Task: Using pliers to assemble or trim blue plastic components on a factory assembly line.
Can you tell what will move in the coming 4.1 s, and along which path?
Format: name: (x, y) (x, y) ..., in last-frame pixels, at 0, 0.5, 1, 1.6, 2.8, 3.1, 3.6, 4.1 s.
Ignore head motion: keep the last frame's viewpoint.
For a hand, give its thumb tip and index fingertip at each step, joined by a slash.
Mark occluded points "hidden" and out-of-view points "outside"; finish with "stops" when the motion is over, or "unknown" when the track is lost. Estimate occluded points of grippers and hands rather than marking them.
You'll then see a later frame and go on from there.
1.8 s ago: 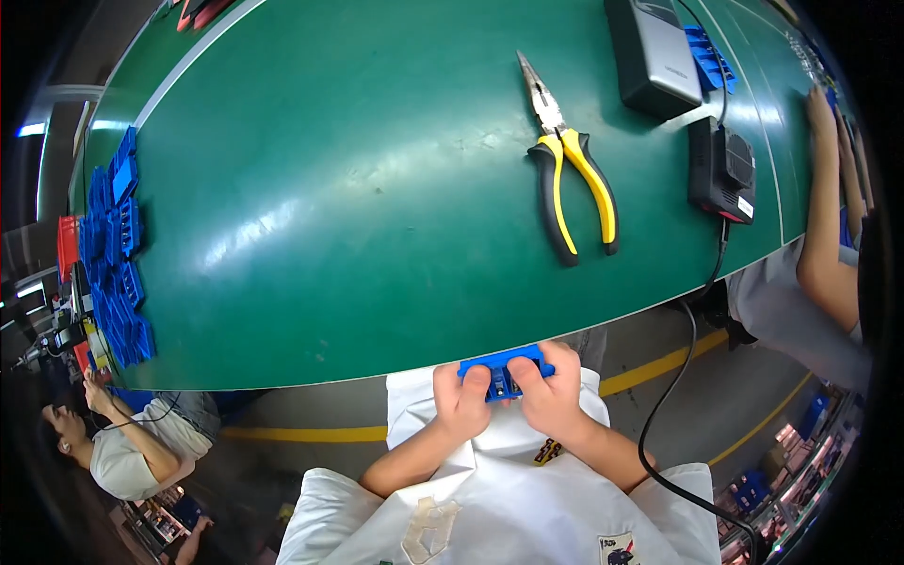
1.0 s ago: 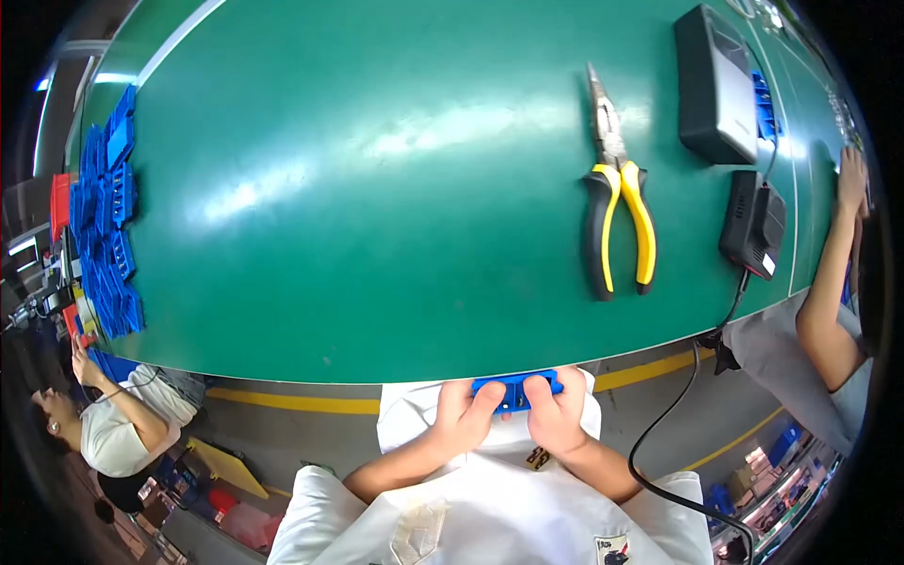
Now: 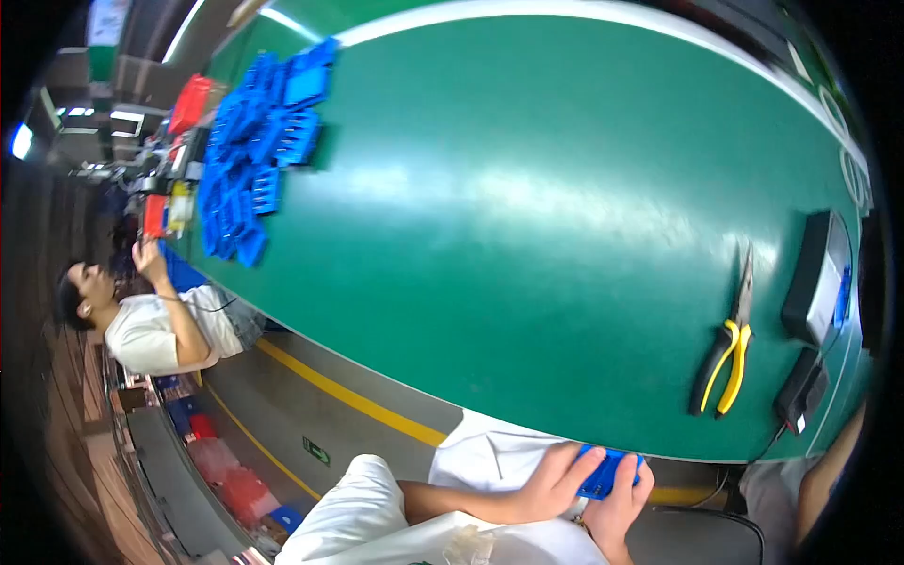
yellow and black needle-nose pliers: (734, 335) (734, 335) (734, 335) (740, 329) (707, 302) (718, 341) (733, 386) (610, 378)
blue plastic battery holder: (606, 473) (461, 451) (176, 190) hidden hidden hidden hidden hidden
blue plastic battery holder: (843, 298) (843, 298) (843, 298) (843, 298) (859, 312) (864, 317) (583, 242) (553, 255)
left hand: (595, 451)/(601, 462) (464, 446)/(466, 427) (184, 182)/(178, 186) (197, 150)/(195, 142) (844, 312)/(855, 309) unknown
right hand: (630, 463)/(623, 456) (580, 483)/(574, 471) (699, 347)/(728, 331) (719, 346)/(739, 349) (674, 333)/(700, 317) (682, 339)/(705, 322) (707, 396)/(711, 357) (607, 392)/(600, 369)

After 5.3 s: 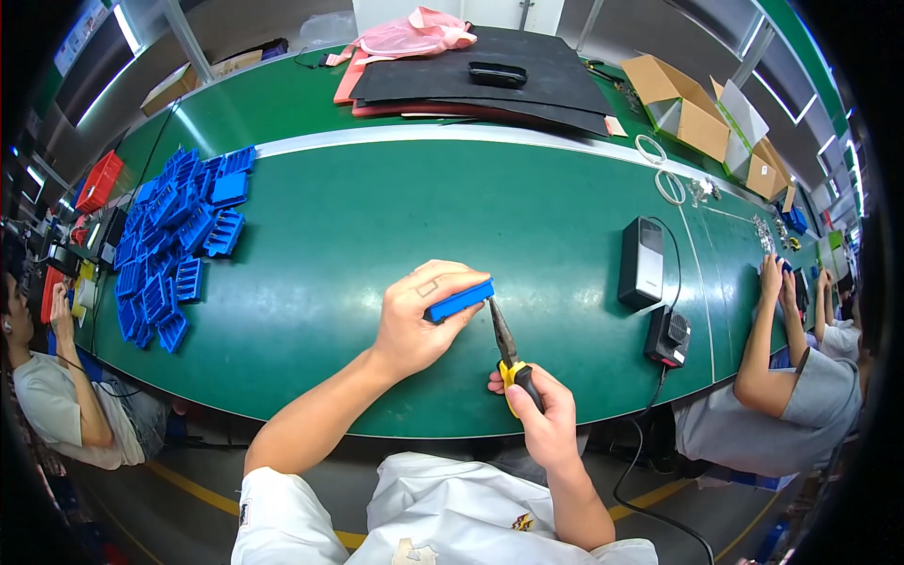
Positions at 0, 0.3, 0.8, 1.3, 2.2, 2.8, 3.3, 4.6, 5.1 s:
yellow and black needle-nose pliers: (513, 370) (512, 370) (512, 372) (513, 372) (516, 378) (503, 382) (502, 383) (492, 391) (495, 393)
right hand: (510, 389)/(503, 378) (510, 388)/(503, 379) (509, 392)/(502, 384) (511, 391)/(502, 380) (511, 398)/(510, 398) (502, 403)/(496, 395) (499, 405)/(498, 399) (492, 413)/(487, 402) (497, 418)/(493, 413)

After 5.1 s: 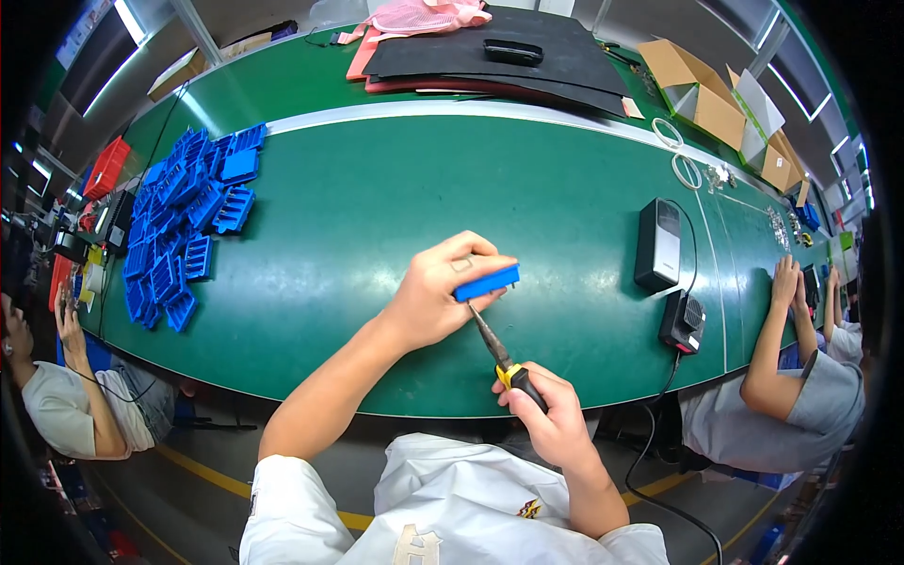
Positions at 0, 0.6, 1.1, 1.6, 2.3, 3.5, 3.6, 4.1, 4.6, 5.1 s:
yellow and black needle-nose pliers: (508, 373) (542, 380) (544, 362) (537, 365) (604, 307) (606, 295) stops
blue plastic battery holder: (487, 282) (478, 258) (468, 254) (476, 266) (462, 261) (523, 428) (524, 428) (522, 433) stops
left hand: (499, 291)/(511, 264) (464, 270)/(488, 249) (468, 268)/(477, 238) (477, 277)/(494, 250) (473, 264)/(469, 211) (511, 440)/(496, 406) (514, 441)/(499, 406) (513, 443)/(499, 411) (505, 430)/(497, 410) (491, 445)/(503, 421)
right hand: (511, 398)/(506, 393) (544, 403)/(525, 383) (545, 381)/(528, 363) (537, 389)/(520, 367) (586, 341)/(604, 327) (526, 442)/(531, 407) (532, 444)/(529, 405) (524, 453)/(523, 414) (524, 439)/(516, 411) (519, 436)/(516, 421)

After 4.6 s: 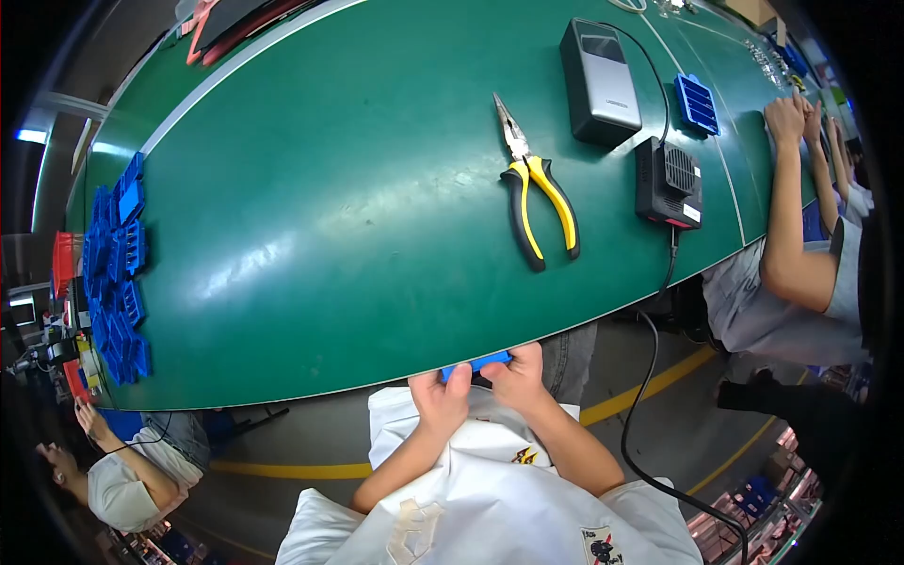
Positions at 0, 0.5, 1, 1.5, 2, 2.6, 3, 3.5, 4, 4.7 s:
blue plastic battery holder: (476, 366) (477, 375) (480, 375) (482, 386) (481, 396) (482, 391) (471, 393) (462, 372) (462, 375) (467, 385)
left hand: (464, 371)/(455, 344) (447, 396)/(467, 355) (463, 391)/(467, 351) (461, 404)/(471, 367) (454, 405)/(474, 384) (480, 394)/(474, 372) (491, 406)/(471, 384) (461, 390)/(426, 349) (448, 387)/(434, 336) (447, 395)/(462, 366)
right hand: (482, 383)/(474, 343) (475, 380)/(470, 360) (476, 374)/(478, 353) (482, 390)/(479, 367) (480, 393)/(479, 375) (485, 380)/(482, 370) (504, 429)/(499, 346) (468, 382)/(465, 351) (470, 389)/(455, 350) (476, 380)/(457, 369)

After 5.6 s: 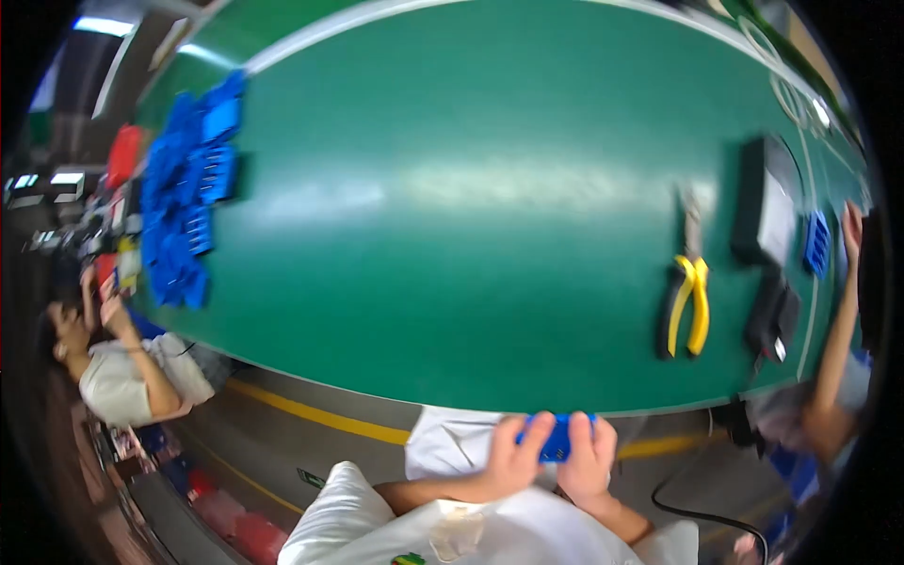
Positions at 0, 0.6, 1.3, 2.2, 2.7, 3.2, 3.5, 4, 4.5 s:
yellow and black needle-nose pliers: (691, 271) (691, 271) (691, 271) (640, 105) (617, 79) (605, 80) (603, 83) (584, 138) (538, 175)
blue plastic battery holder: (557, 436) (318, 355) (142, 189) hidden hidden hidden hidden hidden hidden
blue plastic battery holder: (816, 244) (816, 244) (816, 244) (816, 244) (816, 244) (805, 241) (821, 282) (397, 123) (403, 110)
left hand: (546, 415)/(546, 433) (301, 341)/(300, 326) (142, 194)/(135, 194) (574, 191)/(594, 179) (584, 203)/(618, 200) (792, 247)/(811, 218) (809, 284)/(831, 271) (433, 131)/(421, 92) (409, 121)/(402, 91)
right hand: (580, 420)/(569, 427) (581, 449)/(561, 428) (634, 342)/(625, 351) (617, 135)/(633, 109) (581, 104)/(600, 94) (577, 100)/(589, 98) (580, 104)/(590, 104) (566, 155)/(576, 174) (542, 193)/(542, 194)

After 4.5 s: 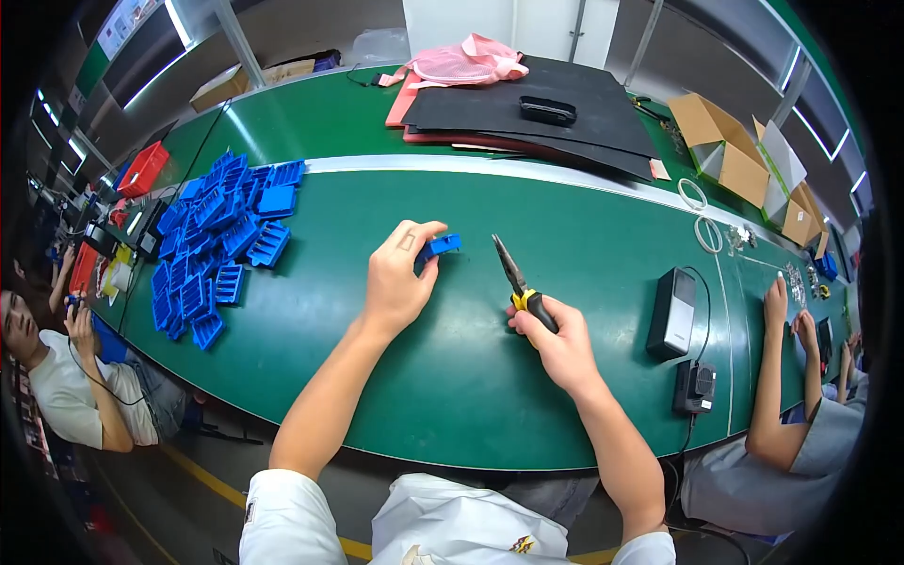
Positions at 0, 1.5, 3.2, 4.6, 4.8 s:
yellow and black needle-nose pliers: (524, 299) (509, 311) (501, 321) (491, 331) (529, 307)
blue plastic battery holder: (439, 249) (440, 259) (446, 261) (448, 260) (414, 233)
left hand: (439, 257)/(442, 236) (454, 265)/(460, 238) (452, 265)/(461, 237) (463, 265)/(464, 238) (437, 243)/(430, 211)
right hand: (518, 316)/(516, 318) (504, 329)/(511, 334) (497, 340)/(504, 349) (494, 350)/(503, 357) (525, 325)/(540, 324)

